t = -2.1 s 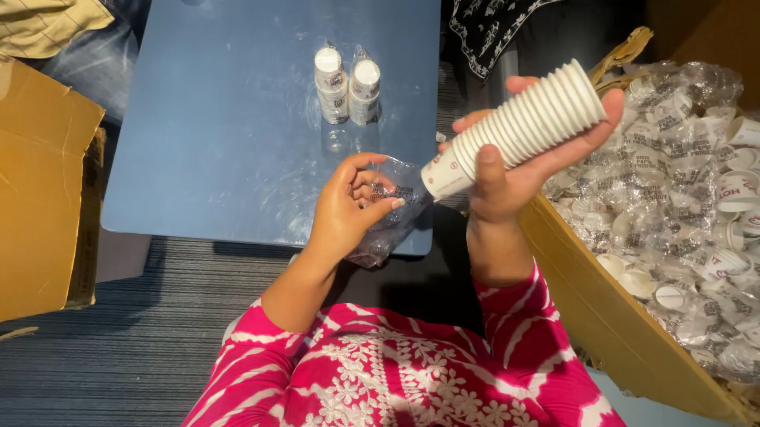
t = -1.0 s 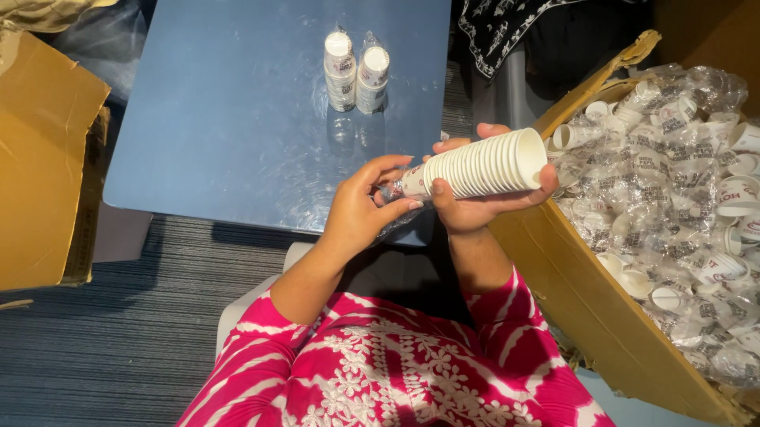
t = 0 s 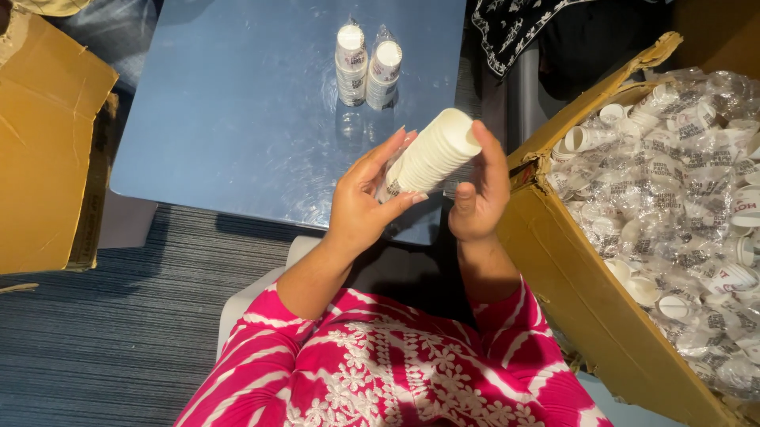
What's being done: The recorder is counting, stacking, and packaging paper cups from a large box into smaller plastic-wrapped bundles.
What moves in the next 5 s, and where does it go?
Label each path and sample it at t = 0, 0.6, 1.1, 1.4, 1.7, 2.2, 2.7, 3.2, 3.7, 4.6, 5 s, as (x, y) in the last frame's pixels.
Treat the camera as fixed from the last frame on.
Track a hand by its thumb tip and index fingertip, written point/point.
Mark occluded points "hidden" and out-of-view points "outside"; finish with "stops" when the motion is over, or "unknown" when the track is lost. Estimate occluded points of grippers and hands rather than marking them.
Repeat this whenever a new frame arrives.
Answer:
first stack of paper cups: (430, 155) (409, 177) (449, 181) (415, 193) (400, 218) (405, 186) (323, 72) (338, 84) (339, 90) (342, 73) (347, 55)
clear plastic sleeve: (395, 187) (407, 180) (448, 170) (424, 182) (400, 220) (405, 186) (323, 74) (338, 86) (340, 92) (340, 76) (340, 57)
wrapped bundle of paper cups: (350, 65) (350, 65) (350, 65) (350, 65) (350, 65) (350, 65) (350, 65) (369, 88) (369, 102) (358, 106) (352, 92)
wrapped bundle of paper cups: (384, 74) (384, 74) (384, 74) (384, 74) (384, 74) (384, 74) (384, 74) (400, 84) (402, 90) (380, 81) (381, 76)
left hand: (423, 199)/(403, 130) (426, 204)/(404, 131) (404, 209)/(386, 172) (431, 204)/(413, 187) (387, 168)/(377, 158) (399, 203)/(395, 162) (334, 94)/(314, 56) (356, 113)/(334, 64) (369, 136)/(328, 63) (362, 135)/(327, 59) (361, 125)/(324, 60)
right hand: (466, 193)/(480, 128) (430, 189)/(430, 177) (470, 178)/(473, 173) (446, 181)/(451, 174) (401, 183)/(411, 151) (408, 124)/(401, 141) (425, 98)/(424, 82) (399, 106)/(409, 83) (390, 116)/(411, 86) (375, 125)/(392, 87) (374, 127)/(397, 82)

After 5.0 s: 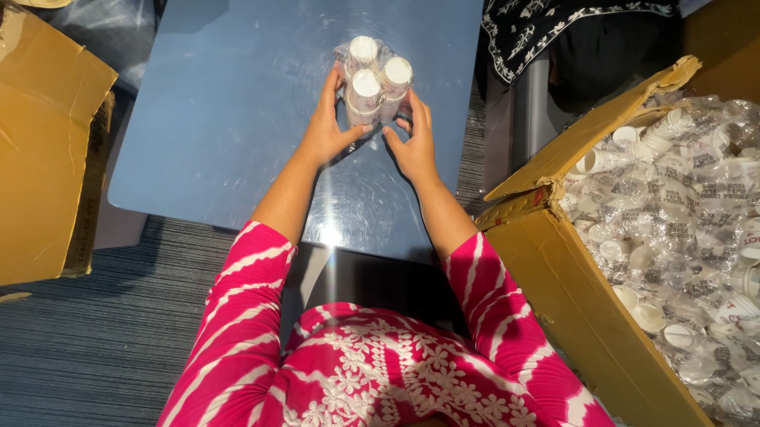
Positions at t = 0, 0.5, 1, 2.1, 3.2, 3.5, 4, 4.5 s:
first stack of paper cups: (359, 59) (362, 60) (374, 53) stops
clear plastic sleeve: (351, 62) (355, 62) (367, 53) stops
wrapped bundle of paper cups: (363, 100) (372, 105) (371, 104) (403, 104) stops
wrapped bundle of paper cups: (394, 84) (403, 83) (403, 81) (430, 85) stops
second stack of paper cups: hidden hidden hidden hidden hidden (581, 177) (526, 170) (542, 175)
left hand: (369, 129)/(334, 62) (380, 139)/(334, 63) (376, 138)/(346, 69) (395, 146)/(394, 130) (541, 239)/(555, 219) (538, 231)/(554, 200) (541, 186)/(524, 135) (553, 191)/(543, 141)
right hand: (383, 132)/(408, 86) (402, 126)/(422, 86) (405, 125)/(415, 90) (639, 220)/(637, 213) (546, 201)/(550, 185) (567, 200)/(584, 180) (551, 196)/(548, 186) (616, 180)/(620, 177)

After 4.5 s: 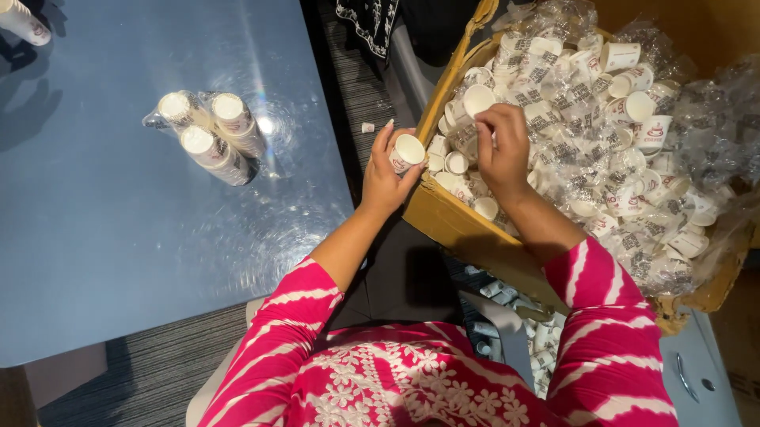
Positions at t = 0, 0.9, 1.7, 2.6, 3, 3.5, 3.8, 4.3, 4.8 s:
second stack of paper cups: (406, 153) (411, 160) (420, 167) (411, 161) (417, 165) (434, 174) (433, 171) (426, 165) (427, 162)
left hand: (425, 162)/(389, 122) (427, 173)/(409, 143) (435, 179)/(408, 138) (426, 173)/(404, 142) (430, 176)/(415, 141) (444, 195)/(438, 158) (442, 189)/(435, 155) (441, 182)/(411, 134) (438, 185)/(424, 151)
right hand: (472, 128)/(472, 123) (460, 165)/(453, 151) (461, 147)/(454, 119) (454, 171)/(440, 162) (475, 131)/(474, 121) (442, 153)/(444, 149) (454, 171)/(448, 164) (489, 124)/(491, 115) (446, 169)/(453, 164)

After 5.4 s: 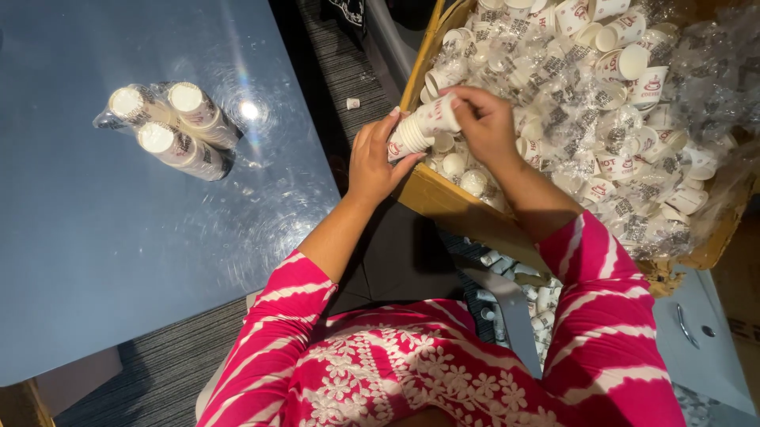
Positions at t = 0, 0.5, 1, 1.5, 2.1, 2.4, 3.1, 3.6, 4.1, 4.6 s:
second stack of paper cups: (410, 135) (414, 144) (422, 147) (419, 145) (421, 167) (428, 147) (421, 142) (434, 151) (417, 142) (414, 143)
left hand: (422, 155)/(393, 110) (426, 164)/(416, 128) (432, 168)/(424, 127) (430, 164)/(411, 120) (443, 185)/(437, 142) (439, 177)/(430, 136) (435, 164)/(411, 121) (442, 179)/(438, 138) (434, 169)/(412, 127) (432, 167)/(409, 123)
right hand: (452, 103)/(443, 93) (571, 13)/outside (535, 105)/(528, 101) (632, 59)/(630, 36) (432, 150)/(421, 128) (494, 97)/(512, 64) (652, 100)/(658, 89) (454, 129)/(445, 115) (556, 114)/(550, 109) (530, 118)/(530, 114)

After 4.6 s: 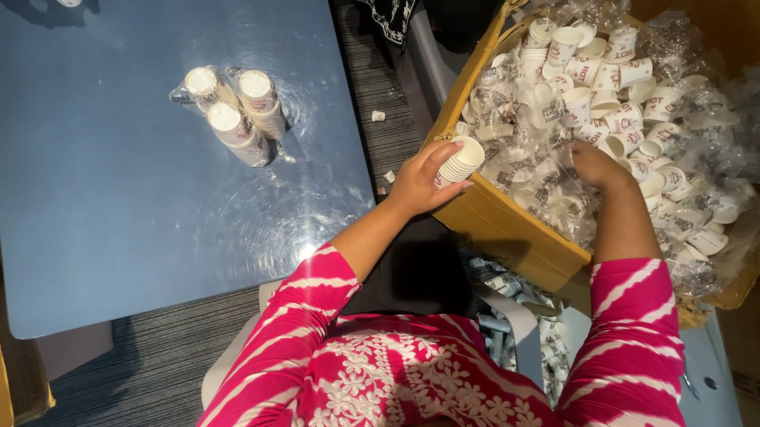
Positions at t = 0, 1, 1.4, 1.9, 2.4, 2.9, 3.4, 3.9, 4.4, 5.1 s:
second stack of paper cups: (458, 161) (459, 161) (459, 163) (455, 165) (463, 179) (457, 169) (469, 178) (462, 176) (469, 177) (469, 178)
left hand: (470, 186)/(458, 142) (465, 190)/(440, 136) (466, 190)/(458, 149) (462, 190)/(453, 144) (470, 203)/(459, 163) (463, 191)/(454, 142) (467, 202)/(474, 164) (467, 197)/(462, 153) (472, 202)/(471, 152) (469, 200)/(473, 155)
right hand: (558, 157)/(557, 154) (466, 174)/(477, 154) (624, 110)/(628, 92) (581, 117)/(588, 109) (475, 196)/(480, 165) (640, 109)/(650, 88) (509, 212)/(488, 188) (599, 166)/(586, 140) (580, 151)/(596, 130) (575, 147)/(595, 130)

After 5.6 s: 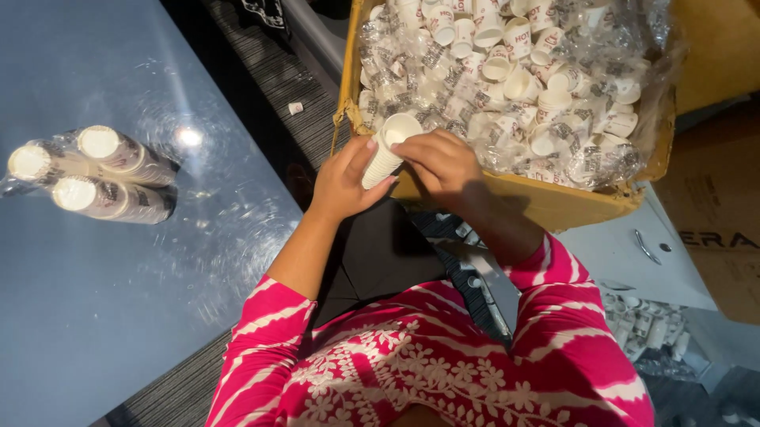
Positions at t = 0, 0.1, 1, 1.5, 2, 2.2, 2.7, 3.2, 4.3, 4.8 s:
second stack of paper cups: (389, 151) (386, 161) (358, 148) (366, 152) (365, 146) (365, 146) (362, 146) (230, 200) (211, 256) (214, 262)
left hand: (393, 178)/(370, 137) (394, 182)/(379, 143) (372, 162)/(346, 135) (384, 174)/(355, 140) (378, 167)/(350, 128) (379, 165)/(349, 127) (385, 174)/(342, 121) (201, 242)/(196, 206) (196, 300)/(179, 250) (197, 299)/(185, 253)
right hand: (406, 160)/(398, 147) (401, 170)/(395, 159) (554, 75)/(557, 53) (385, 165)/(377, 155) (464, 84)/(473, 61) (510, 48)/(503, 39) (375, 120)/(368, 110) (231, 210)/(225, 130) (221, 278)/(205, 187) (226, 286)/(205, 196)

